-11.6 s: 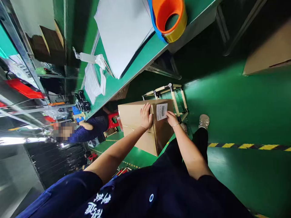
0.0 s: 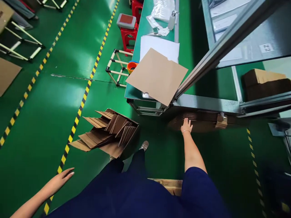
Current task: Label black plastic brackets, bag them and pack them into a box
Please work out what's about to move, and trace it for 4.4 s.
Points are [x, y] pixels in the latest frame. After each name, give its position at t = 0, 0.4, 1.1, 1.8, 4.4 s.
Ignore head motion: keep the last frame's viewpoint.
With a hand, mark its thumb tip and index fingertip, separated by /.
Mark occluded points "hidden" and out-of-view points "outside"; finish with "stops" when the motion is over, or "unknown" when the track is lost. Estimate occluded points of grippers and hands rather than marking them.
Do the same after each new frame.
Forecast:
plain folding cardboard box: [193, 125] [193, 129] [143, 163] outside outside
right hand: [183, 126]/[185, 119] [184, 132]/[186, 129] [140, 186]/[139, 186] outside outside

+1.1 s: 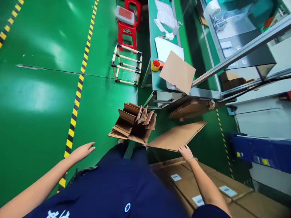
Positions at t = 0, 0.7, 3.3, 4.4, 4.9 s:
plain folding cardboard box: [176, 137] [125, 189] outside outside [119, 3]
left hand: [96, 148]/[96, 145] [67, 207]/[87, 186] outside unknown
right hand: [181, 150]/[179, 151] [97, 192]/[97, 188] outside outside [116, 3]/[128, 11]

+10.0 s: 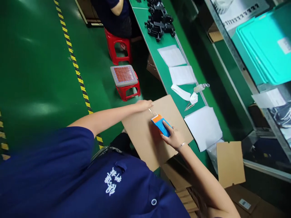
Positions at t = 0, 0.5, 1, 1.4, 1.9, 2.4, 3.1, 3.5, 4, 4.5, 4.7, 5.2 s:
plain folding cardboard box: [156, 131] [156, 131] [156, 131] [156, 131] [156, 131] [156, 131] [156, 131] [156, 131] [156, 131] [153, 133] [152, 134] [146, 130]
blue and orange tape dispenser: [161, 125] [183, 164] [186, 183] [178, 174] [187, 207] [160, 199] outside [126, 181] [109, 192] [90, 204] [86, 209] [95, 149]
left hand: [154, 105]/[153, 106] [177, 131]/[181, 124] [171, 164]/[176, 165] unknown
right hand: [164, 138]/[166, 125] [177, 167]/[178, 152] [184, 190]/[183, 175] [171, 169]/[173, 164] [169, 198]/[184, 204] [151, 195]/[163, 197] outside [121, 178]/[129, 176] unknown

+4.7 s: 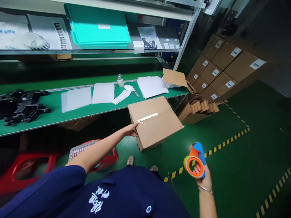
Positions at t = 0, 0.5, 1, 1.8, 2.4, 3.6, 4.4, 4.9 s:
plain folding cardboard box: [155, 122] [152, 126] [151, 121] [151, 121] [151, 121] [157, 122] [159, 126] [170, 125]
blue and orange tape dispenser: [196, 161] [165, 158] [145, 140] [147, 140] [172, 182] [175, 189] [197, 165] [192, 114]
left hand: [142, 122]/[140, 130] [141, 133]/[140, 143] [143, 126]/[140, 129] [135, 110]/[131, 112] [138, 113]/[132, 117] [135, 112]/[130, 116] [149, 121]/[149, 114] [160, 123]/[157, 116]
right hand: [203, 164]/[197, 158] [169, 162]/[172, 149] [146, 152]/[150, 138] [146, 145]/[150, 134] [177, 198]/[174, 177] [179, 202]/[175, 182] [197, 160]/[195, 157] [196, 117]/[194, 111]

